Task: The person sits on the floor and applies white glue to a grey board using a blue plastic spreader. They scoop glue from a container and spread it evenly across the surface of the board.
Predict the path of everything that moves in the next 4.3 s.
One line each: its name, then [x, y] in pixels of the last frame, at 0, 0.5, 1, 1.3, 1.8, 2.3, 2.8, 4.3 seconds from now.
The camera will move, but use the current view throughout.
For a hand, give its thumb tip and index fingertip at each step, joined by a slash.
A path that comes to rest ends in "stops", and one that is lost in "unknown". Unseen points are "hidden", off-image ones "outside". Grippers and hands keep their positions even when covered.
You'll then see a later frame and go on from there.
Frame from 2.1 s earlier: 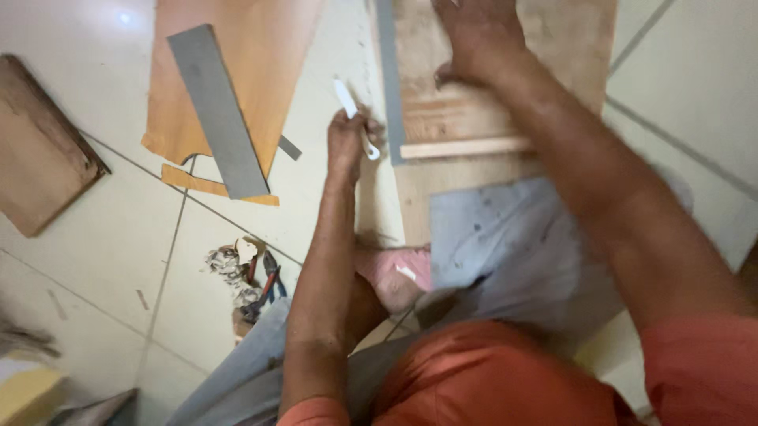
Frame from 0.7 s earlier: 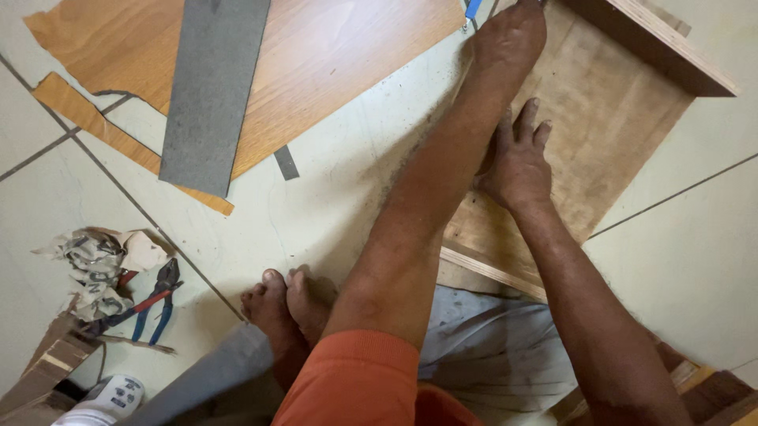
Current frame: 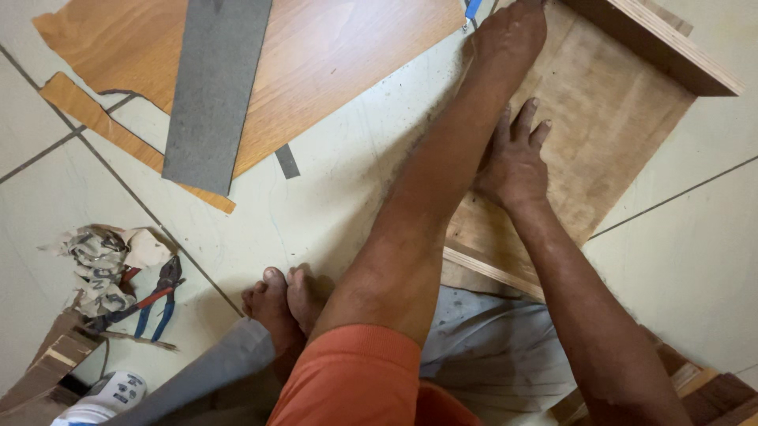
white cutting knife: hidden hidden hidden [447, 159] [407, 232] [390, 229] hidden hidden
right hand: [454, 177]/[508, 102] [455, 171]/[507, 102] [456, 190]/[506, 110] [456, 189]/[500, 119] [451, 188]/[486, 159] [451, 190]/[506, 108] [453, 192]/[504, 106] [453, 193]/[502, 112]

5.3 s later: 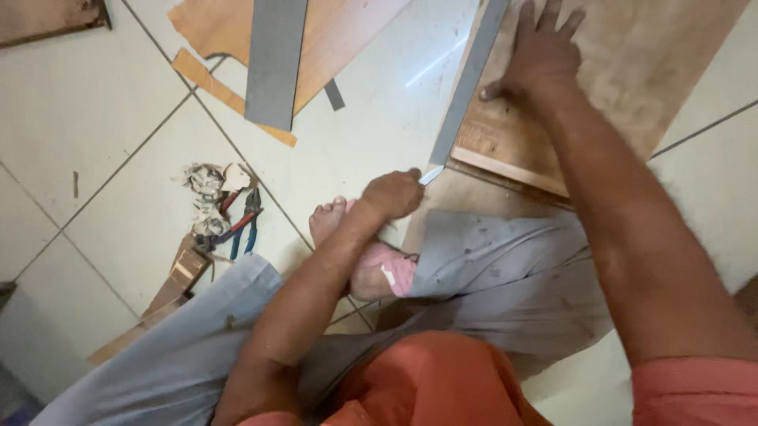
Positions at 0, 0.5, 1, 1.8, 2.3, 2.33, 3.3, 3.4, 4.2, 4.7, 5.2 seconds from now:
white cutting knife: [425, 179] [350, 122] stops
long narrow grey laminate strip: [473, 65] [478, 58] [487, 36] outside outside outside [307, 63] stops
plywood drawer frame: [580, 65] [580, 65] [580, 65] [580, 65] [580, 65] [580, 65] [595, 49] [602, 50] [556, 47] [542, 103] [544, 105]
grey laminate sheet with wood-grain face: hidden hidden hidden hidden hidden hidden hidden hidden outside [548, 92] [546, 94]
left hand: [415, 182]/[410, 178] [434, 160]/[431, 156] [451, 154]/[444, 155] [496, 16]/outside outside outside [474, 165]/[477, 146] [474, 164]/[476, 145] [477, 104]/[486, 90] [459, 135]/[464, 132] [477, 166]/[470, 178]
right hand: [484, 99]/[530, 3] [488, 98]/outside [493, 100]/outside [499, 88]/outside [497, 86]/outside [495, 90]/outside [635, 111]/[635, 102] [640, 101]/[634, 96] [614, 79]/[615, 64] [518, 185]/[520, 176] [559, 172]/[592, 155]

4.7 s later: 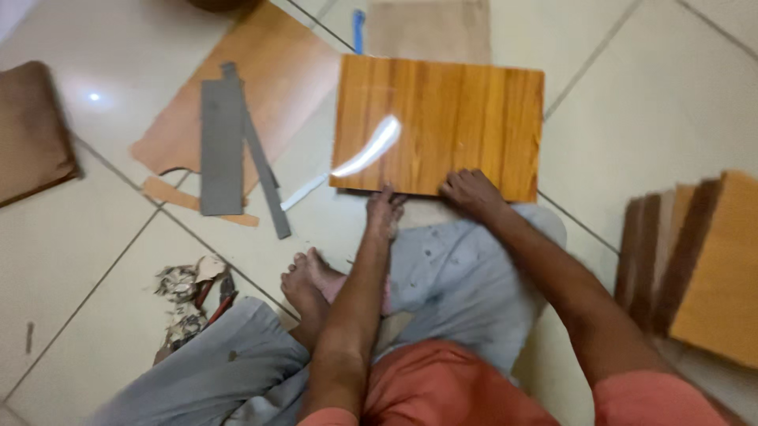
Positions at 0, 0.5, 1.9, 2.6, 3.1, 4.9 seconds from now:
grey laminate sheet with wood-grain face: [438, 127] [437, 129] [441, 130] [468, 69] [439, 117] [426, 123]
left hand: [391, 173]/[394, 173] [412, 192]/[411, 204] [366, 171]/[334, 144] [294, 64]/[289, 68] [334, 112]/[316, 95] outside
right hand: [447, 194]/[445, 188] [472, 179]/[487, 161] [520, 152]/[544, 142] [644, 67]/[637, 89] [527, 124]/[567, 100] unknown

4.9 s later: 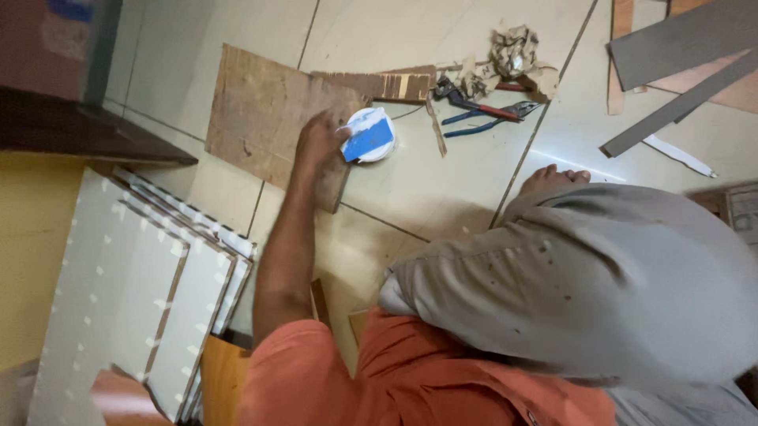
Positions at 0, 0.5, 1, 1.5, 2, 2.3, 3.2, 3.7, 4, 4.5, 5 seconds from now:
white glue jar: [368, 137] [369, 137] [393, 109] [520, 115] [742, 157] [749, 154] outside stops
blue plastic spreader: [366, 135] [366, 135] [379, 109] [478, 115] [653, 169] [660, 171] [640, 167] [645, 171] [651, 166] [589, 129] [597, 134]
round white jar lid: [370, 137] [370, 137] [383, 111] [482, 118] [655, 174] [662, 174] [652, 171] [652, 171] [652, 171] [651, 165] [669, 163]
left hand: [348, 132]/[330, 114] [378, 156]/[362, 145] [384, 128]/[370, 112] [459, 123]/[461, 100] [625, 162]/[638, 123] [608, 165]/[630, 138] [609, 165]/[604, 158] [625, 173]/[608, 173] [634, 158]/[633, 164] [582, 134]/[585, 136] [588, 140]/[592, 140]

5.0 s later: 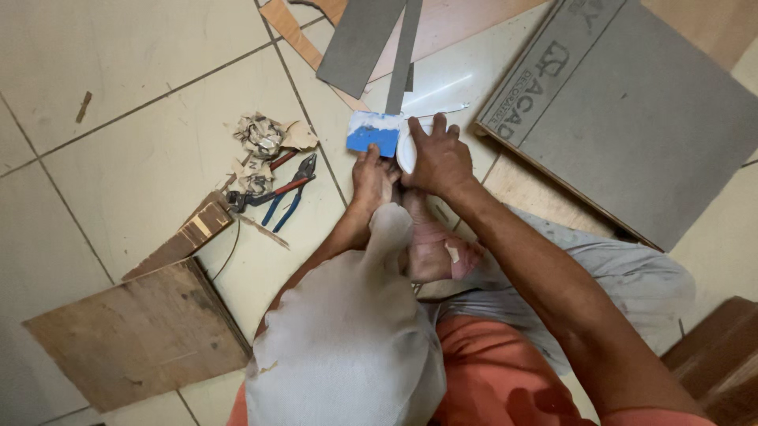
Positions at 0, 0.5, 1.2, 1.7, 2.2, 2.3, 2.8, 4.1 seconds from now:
white glue jar: [417, 153] [417, 153] [417, 153] [417, 153] [417, 153] [417, 153] [451, 126] outside
blue plastic spreader: [374, 134] [374, 127] [384, 132] [383, 136] [378, 135] [378, 135] [377, 121] [645, 113]
round white jar lid: [416, 147] [468, 129] [472, 199] [474, 181] [478, 176] [485, 176] stops
left hand: [373, 142]/[378, 136] [371, 134]/[379, 130] [377, 142]/[388, 137] [377, 147]/[386, 140] [371, 146]/[381, 140] [371, 146]/[382, 141] [369, 136]/[384, 134] [619, 105]/[621, 86]
right hand: [406, 184]/[413, 119] [471, 128]/[456, 105] [475, 198]/[465, 164] [493, 180]/[489, 152] [479, 189]/[498, 152] [461, 194]/[485, 151] [434, 174]/[458, 119] outside

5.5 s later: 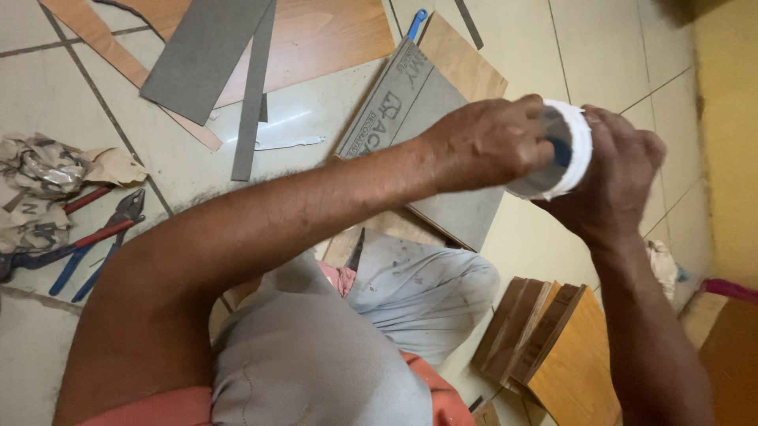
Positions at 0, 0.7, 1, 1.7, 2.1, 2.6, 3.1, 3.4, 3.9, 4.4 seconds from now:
grey laminate sheet with wood-grain face: [426, 148] [426, 148] [426, 148] [442, 165] [440, 164] [433, 169] stops
white glue jar: [559, 149] [547, 143] [536, 158] [498, 176] [499, 172] [539, 247] [516, 281] stops
blue plastic spreader: [554, 148] [445, 118] [424, 122] [403, 159] [427, 182] [364, 177] [366, 130] [374, 87] [345, 99] [354, 85]
left hand: [533, 155]/[530, 149] [430, 107]/[432, 97] [404, 133]/[406, 129] [385, 167]/[389, 161] [409, 183]/[411, 180] [344, 194]/[349, 190] [343, 129]/[339, 120] [355, 90]/[349, 92] [337, 100]/[338, 100] [345, 90]/[344, 86]
right hand: [517, 173]/[581, 123] [523, 167]/[554, 124] [509, 187]/[542, 145] [466, 200]/[508, 163] [465, 194]/[517, 168] [516, 239]/[547, 262] [484, 282]/[497, 289] [463, 276]/[487, 264] [398, 238]/[420, 195] [393, 229]/[416, 192]

